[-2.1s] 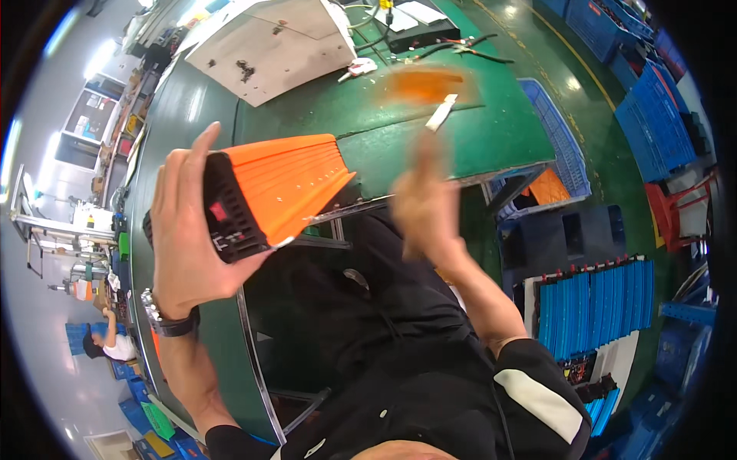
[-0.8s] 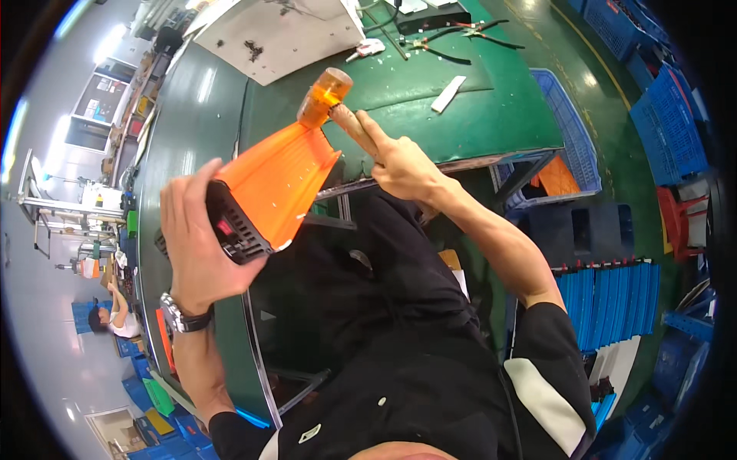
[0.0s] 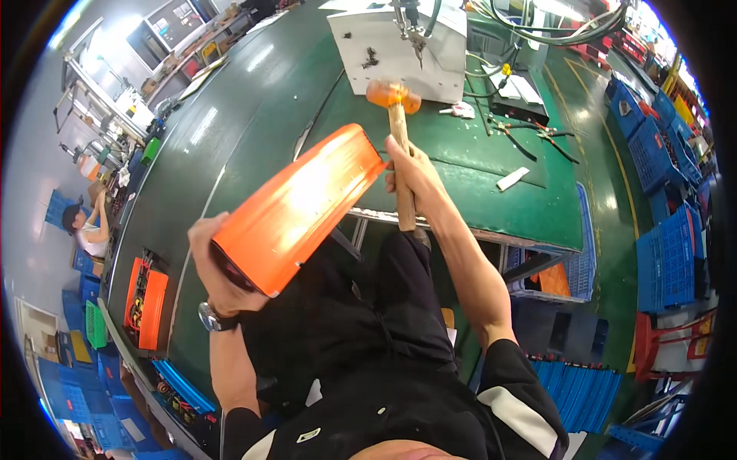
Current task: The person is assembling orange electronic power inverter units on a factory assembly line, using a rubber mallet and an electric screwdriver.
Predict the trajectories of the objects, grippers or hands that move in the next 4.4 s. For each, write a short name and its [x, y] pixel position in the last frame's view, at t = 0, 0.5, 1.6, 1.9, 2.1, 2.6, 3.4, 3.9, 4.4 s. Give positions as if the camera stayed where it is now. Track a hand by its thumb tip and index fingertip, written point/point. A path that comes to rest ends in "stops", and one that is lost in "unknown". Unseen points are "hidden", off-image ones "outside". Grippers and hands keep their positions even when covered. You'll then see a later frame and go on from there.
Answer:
closed orange power inverter: [299, 209] [359, 197] [403, 149] [413, 154] [408, 157] [413, 159] [413, 159] [413, 154] [406, 172]
orange rubber mallet with wooden handle: [398, 136] [474, 143] [519, 79] [484, 104] [534, 55] [491, 114] [532, 164] [510, 156] [510, 156]
left hand: [276, 269]/[219, 216] [329, 250]/[282, 187] [422, 181]/[389, 99] [416, 182]/[396, 103] [409, 173]/[393, 103] [403, 179]/[398, 120] [403, 172]/[399, 122] [404, 190]/[391, 109] [374, 214]/[330, 145]
right hand: [389, 141]/[387, 150] [455, 164]/[460, 146] [531, 127]/[548, 103] [530, 146]/[521, 96] [547, 121]/[545, 66] [553, 144]/[539, 84] [540, 181]/[551, 165] [445, 177]/[414, 115] [442, 195]/[421, 131]

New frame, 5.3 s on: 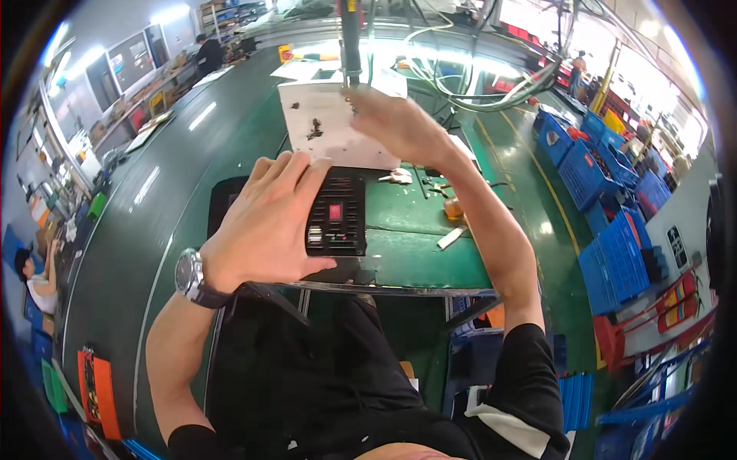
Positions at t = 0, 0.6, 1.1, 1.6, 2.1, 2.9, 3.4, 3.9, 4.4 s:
closed orange power inverter: [302, 215] [309, 213] [306, 212] [304, 213] [300, 222] [236, 275] [211, 278] [215, 269] [214, 271]
hanging electric screwdriver: [351, 48] [387, 49] [349, 57] [348, 68] [356, 64] [368, 52] stops
left hand: [317, 258]/[323, 164] [331, 248]/[332, 162] [335, 241]/[329, 160] [331, 248]/[325, 162] [326, 260]/[326, 176] [200, 324]/[156, 265] [186, 329]/[151, 279] [222, 318]/[139, 242] [254, 283]/[233, 224]
right hand: [355, 123]/[346, 93] [364, 31]/[389, 20] unknown

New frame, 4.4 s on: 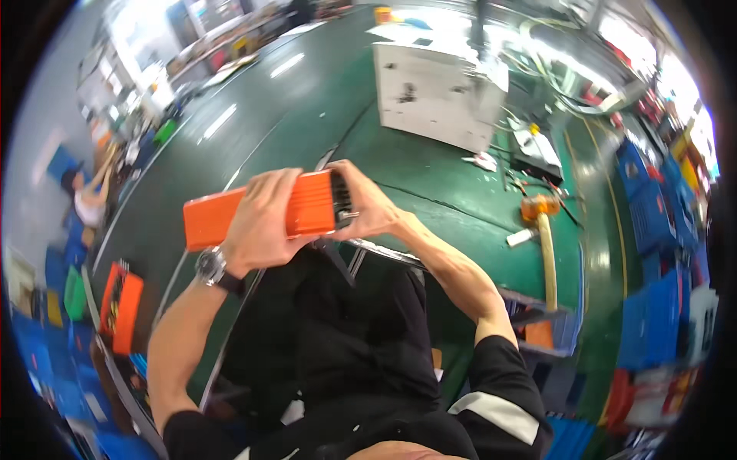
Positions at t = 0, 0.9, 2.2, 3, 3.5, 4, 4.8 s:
closed orange power inverter: [271, 210] [428, 206] [420, 188] [425, 176] [425, 194] [433, 290] [405, 306]
hanging electric screwdriver: [481, 34] [469, 21] outside [329, 3] outside hidden hidden
left hand: [309, 231]/[303, 167] [401, 251]/[380, 166] [417, 231]/[395, 147] [413, 222]/[391, 144] [411, 235]/[388, 152] [387, 322]/[391, 273] [361, 280]/[386, 278]
right hand: [329, 231]/[327, 165] [428, 43]/[461, 23] unknown

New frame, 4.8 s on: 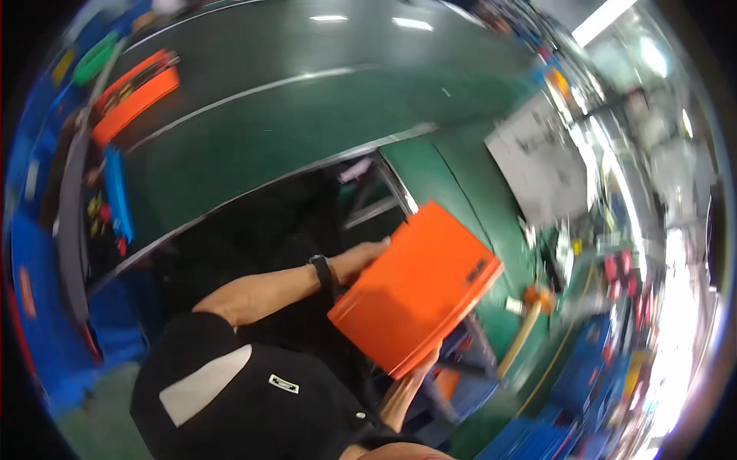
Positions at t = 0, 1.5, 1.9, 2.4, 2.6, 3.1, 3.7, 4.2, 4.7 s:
closed orange power inverter: [415, 290] hidden [143, 430] [171, 388] [180, 385] [183, 373] [183, 373] hidden hidden
open orange inverter with exposed circuit board: [136, 94] [136, 94] [136, 94] [136, 94] [136, 94] [136, 94] [134, 87] [154, 103] [140, 81]
right hand: [436, 331]/[427, 314] [253, 167]/[226, 151] [275, 164]/[238, 147] [283, 162]/[245, 144] [284, 161]/[246, 142] [274, 173]/[237, 154] [263, 179]/[242, 160] [242, 196]/[226, 169] [240, 204]/[228, 166]

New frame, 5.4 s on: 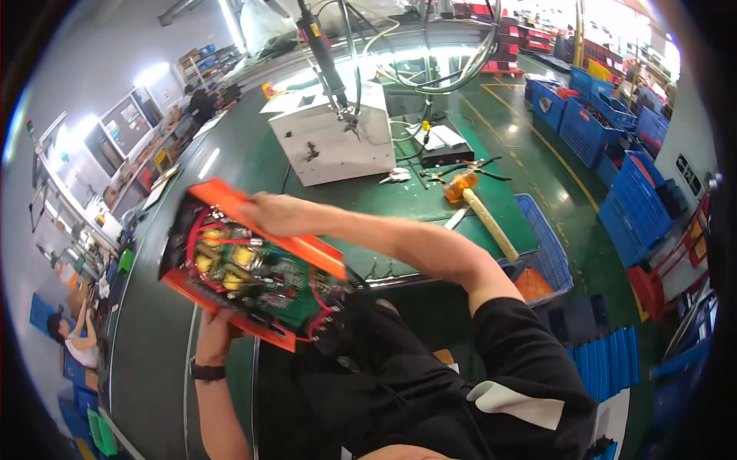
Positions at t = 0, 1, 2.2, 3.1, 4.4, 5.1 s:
hanging electric screwdriver: [322, 58] [322, 58] [371, 58] [351, 75] [226, 102] [247, 83]
open orange inverter with exposed circuit board: [251, 267] [340, 230] [346, 212] [347, 214] [326, 206] [318, 212]
left hand: [228, 311]/[229, 294] [266, 232]/[245, 204] [384, 221]/[352, 160] [383, 224]/[353, 161] [401, 214]/[363, 174] [390, 212]/[353, 173]
right hand: [247, 206]/[254, 207] [399, 187]/[393, 203] outside [330, 12]/[338, 10] [219, 45]/[233, 41] [246, 43]/[258, 28]

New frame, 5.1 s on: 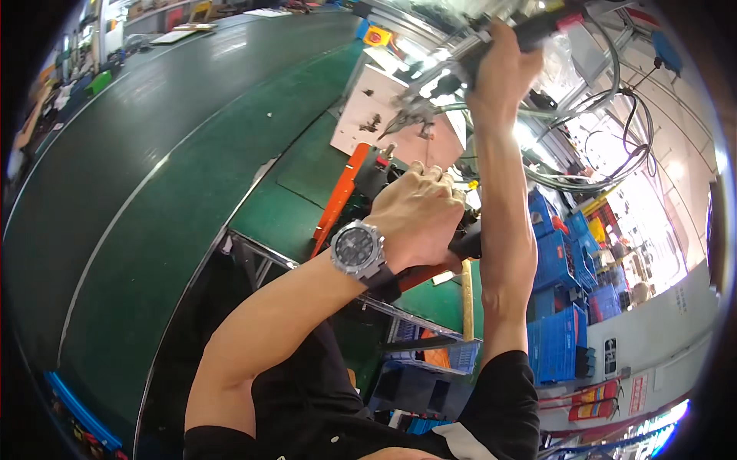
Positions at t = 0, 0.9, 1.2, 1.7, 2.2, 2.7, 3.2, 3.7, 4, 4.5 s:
hanging electric screwdriver: [484, 58] [517, 136] stops
open orange inverter with exposed circuit board: [386, 207] [378, 229] [341, 268] [354, 264] [354, 264] [356, 260] [356, 251] [353, 250] [351, 250] [346, 252]
left hand: [451, 262]/[443, 200] [335, 216]/[324, 213] [309, 251]/[272, 241] [286, 312]/[275, 277] [314, 351]/[327, 343] [338, 304]/[383, 260] [349, 302]/[385, 260] [346, 306]/[380, 265] [336, 313]/[371, 277] [334, 312]/[348, 300]
right hand: [495, 20]/[507, 19] [414, 250]/[421, 253] [383, 254]/[385, 259] [403, 328]/[395, 336] [346, 350]/[342, 340] [379, 314]/[361, 321] [376, 306]/[364, 318] [374, 307]/[365, 315] [376, 310]/[375, 318] [379, 294]/[386, 298]

